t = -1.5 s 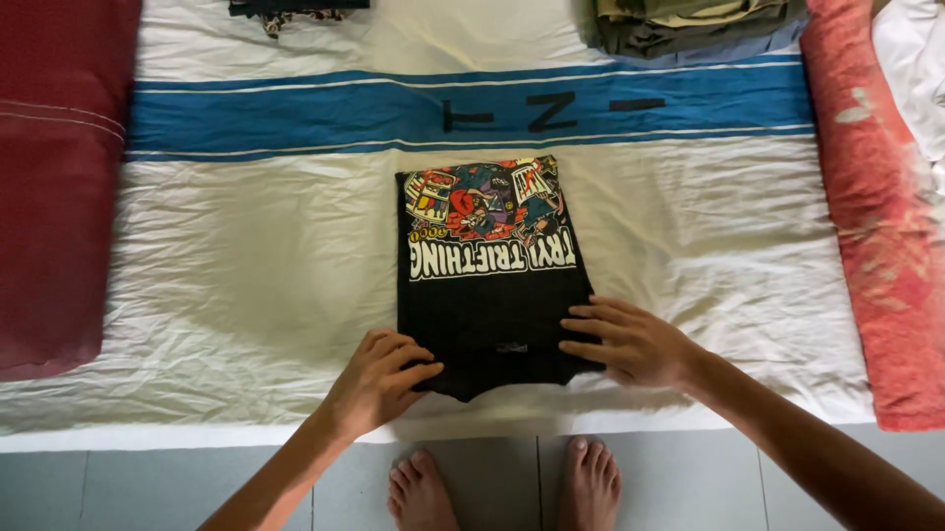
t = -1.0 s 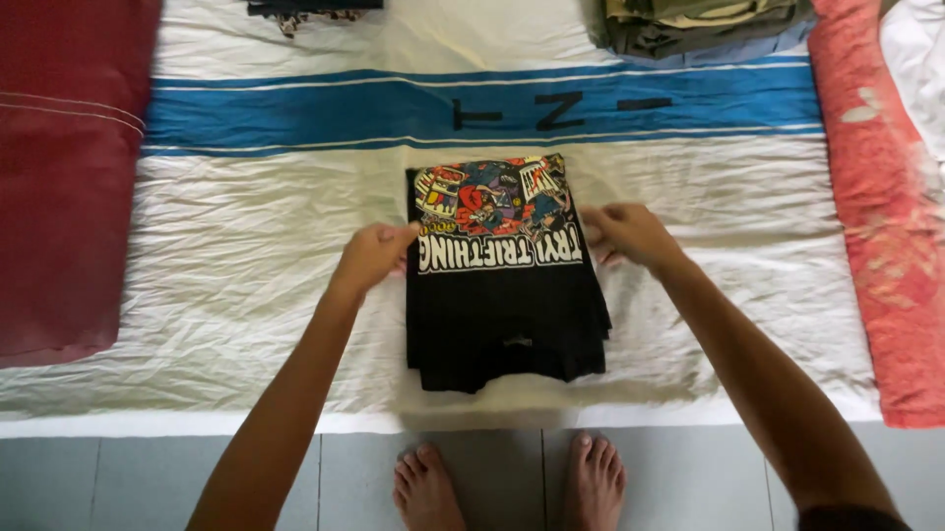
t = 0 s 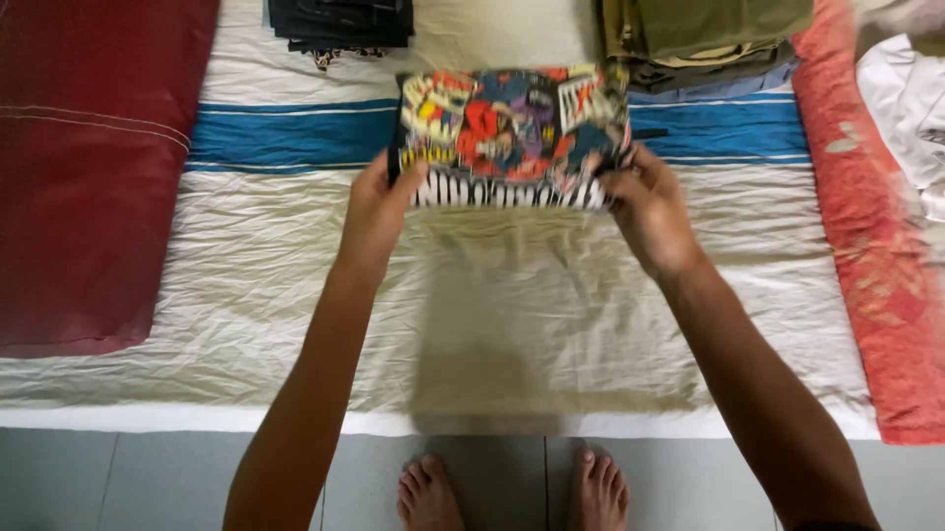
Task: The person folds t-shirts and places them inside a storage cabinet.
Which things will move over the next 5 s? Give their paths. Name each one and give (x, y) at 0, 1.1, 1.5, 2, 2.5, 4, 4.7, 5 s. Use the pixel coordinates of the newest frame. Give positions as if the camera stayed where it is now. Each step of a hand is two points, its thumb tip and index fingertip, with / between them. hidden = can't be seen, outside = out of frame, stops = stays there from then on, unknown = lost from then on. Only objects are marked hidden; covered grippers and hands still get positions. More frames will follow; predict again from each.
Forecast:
black graphic t-shirt: (511, 145) (500, 257) (500, 257) (504, 172) (585, 272) outside outside outside
left hand: (425, 168)/(433, 160) (483, 268)/(474, 222) (450, 280)/(434, 239) (410, 263)/(419, 249) (515, 255)/(551, 245) outside (932, 310)/outside (831, 259)/(888, 221)
right hand: (606, 176)/(595, 152) (494, 285)/(497, 234) (476, 314)/(470, 257) (545, 160)/(535, 158) (675, 272)/(640, 251) outside/(937, 420) outside outside

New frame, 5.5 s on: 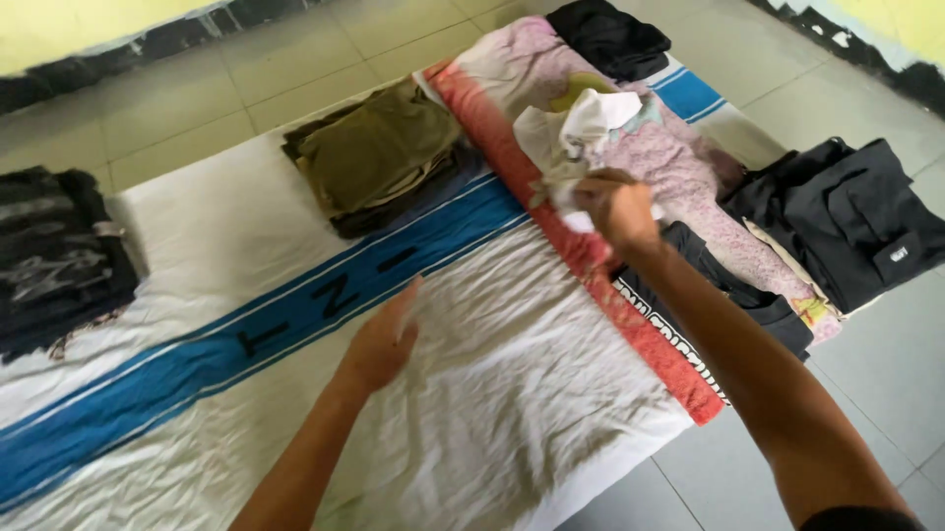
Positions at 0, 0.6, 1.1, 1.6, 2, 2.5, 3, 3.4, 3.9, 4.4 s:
white t-shirt: (576, 148) (353, 329) (115, 440) (188, 424) (236, 427) (184, 432) (120, 332) (144, 448) (249, 405) (269, 400)
left hand: (419, 330)/(419, 279) (281, 341)/(287, 343) outside (221, 389)/(118, 361) (109, 399)/(31, 344) outside outside outside outside outside
right hand: (579, 203)/(579, 194) (304, 337)/(294, 299) (126, 280)/(144, 313) (154, 285)/(142, 305) (163, 268)/(169, 296) (30, 404)/(66, 340) (298, 227)/(297, 225) (329, 351)/(341, 339) (284, 217)/(278, 191) (397, 384)/(430, 379)

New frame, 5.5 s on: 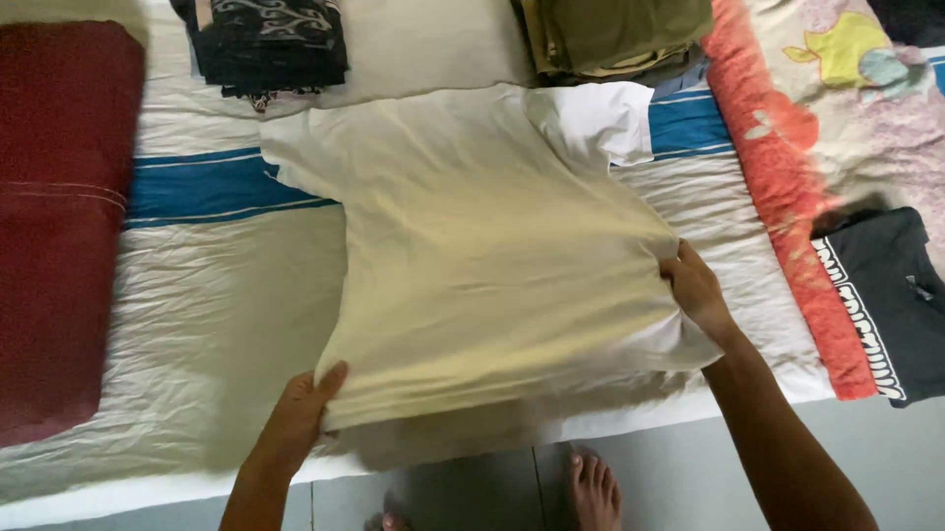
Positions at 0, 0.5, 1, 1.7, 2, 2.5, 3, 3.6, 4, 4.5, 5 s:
white t-shirt: (495, 254) (494, 295) (484, 292) (490, 265) (488, 266) (486, 272) (488, 274) (492, 280) (488, 283) (537, 284) (532, 286)
left hand: (333, 363)/(353, 380) (359, 443)/(368, 458) (346, 450)/(332, 460) (297, 228)/(315, 234) (305, 189)/(311, 197) (266, 222)/(276, 226) (359, 218)/(359, 195) (355, 468)/(324, 467) (381, 491)/(372, 494) (462, 450)/(456, 439) (414, 160)/(399, 161)
right hand: (656, 270)/(646, 243) (685, 368)/(680, 355) (559, 313)/(554, 294) (314, 213)/(325, 216) (320, 228)/(310, 222) (334, 225)/(329, 206) (410, 154)/(378, 164) (390, 155)/(399, 167) (382, 106)/(386, 127) (540, 162)/(543, 170) (539, 153)/(550, 156)

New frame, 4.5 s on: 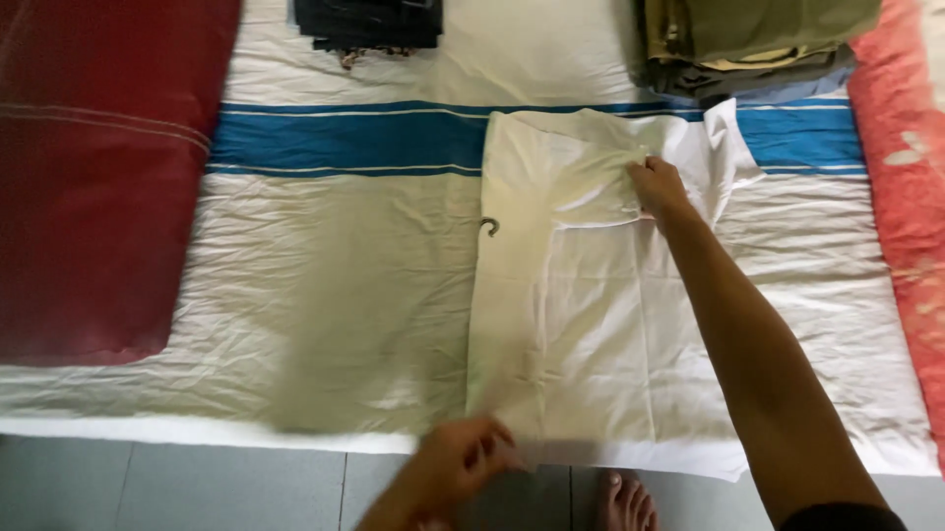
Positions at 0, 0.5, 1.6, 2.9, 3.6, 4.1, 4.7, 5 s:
white t-shirt: (598, 288) (596, 291) (588, 289) (590, 295) (579, 300) stops
left hand: (509, 459)/(504, 444) (496, 140)/(480, 139) (570, 196)/(567, 160) (582, 171)/(580, 129) (651, 180)/(646, 168) (606, 175)/(588, 176) (592, 134)/(587, 148) (603, 91)/(597, 105)
right hand: (630, 159)/(630, 168) (631, 149)/(641, 154) (618, 151)/(630, 150) (753, 172)/(769, 182) (778, 158)/(773, 150) (711, 262)/(721, 256) (737, 433)/(749, 427) (723, 446)/(723, 432)

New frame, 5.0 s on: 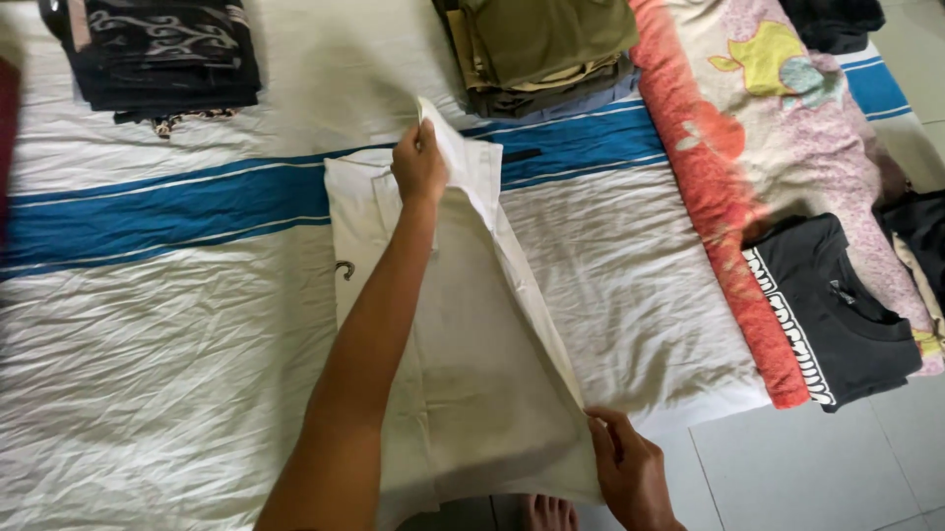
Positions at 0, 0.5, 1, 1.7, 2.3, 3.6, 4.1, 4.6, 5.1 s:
white t-shirt: (450, 324) (431, 322) (434, 327) (433, 317) (425, 315) stops
left hand: (424, 120)/(428, 132) (314, 188)/(316, 198) (327, 209)/(316, 202) (345, 238)/(348, 198) (306, 254)/(314, 242) (366, 354)/(353, 309) (392, 457)/(398, 403) (371, 344)/(375, 309) (419, 478)/(428, 422)
right hand: (594, 425)/(592, 411) (449, 472)/(445, 442) (458, 177)/(461, 174) (439, 148)/(445, 141) (424, 271)/(410, 240) (426, 414)/(391, 370) (459, 437)/(424, 421) (397, 331)/(415, 328) (411, 353)/(385, 315)

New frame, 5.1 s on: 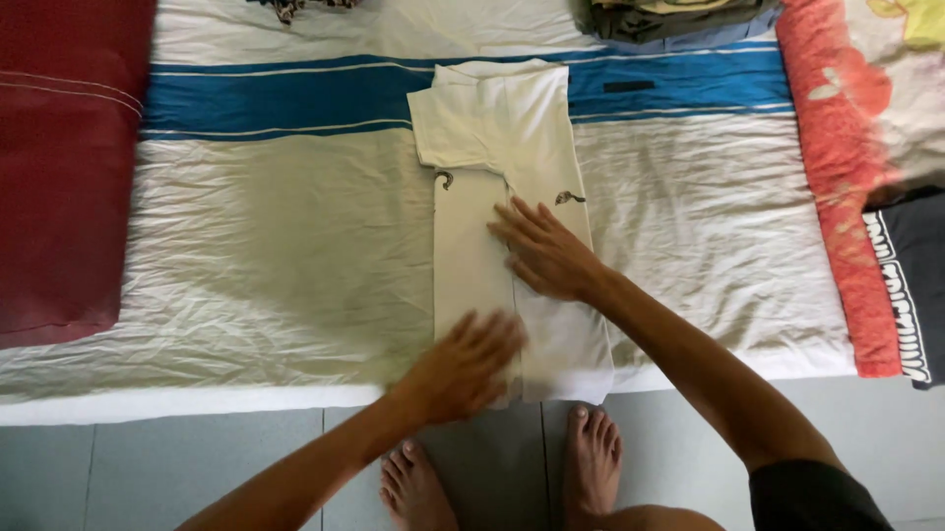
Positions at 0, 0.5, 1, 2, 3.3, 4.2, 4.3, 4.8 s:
left hand: (504, 382)/(518, 334) (528, 260)/(540, 219) (600, 348)/(620, 321) (429, 125)/(412, 92) (511, 98)/(514, 105) (500, 155)/(506, 126) (503, 168)/(505, 142) (491, 126)/(492, 93)
right hand: (509, 269)/(490, 228) (534, 451)/(484, 409) (560, 235)/(552, 216) (519, 118)/(530, 77) (537, 90)/(517, 95) (511, 118)/(503, 100) (512, 113)/(504, 92) (510, 100)/(528, 96)

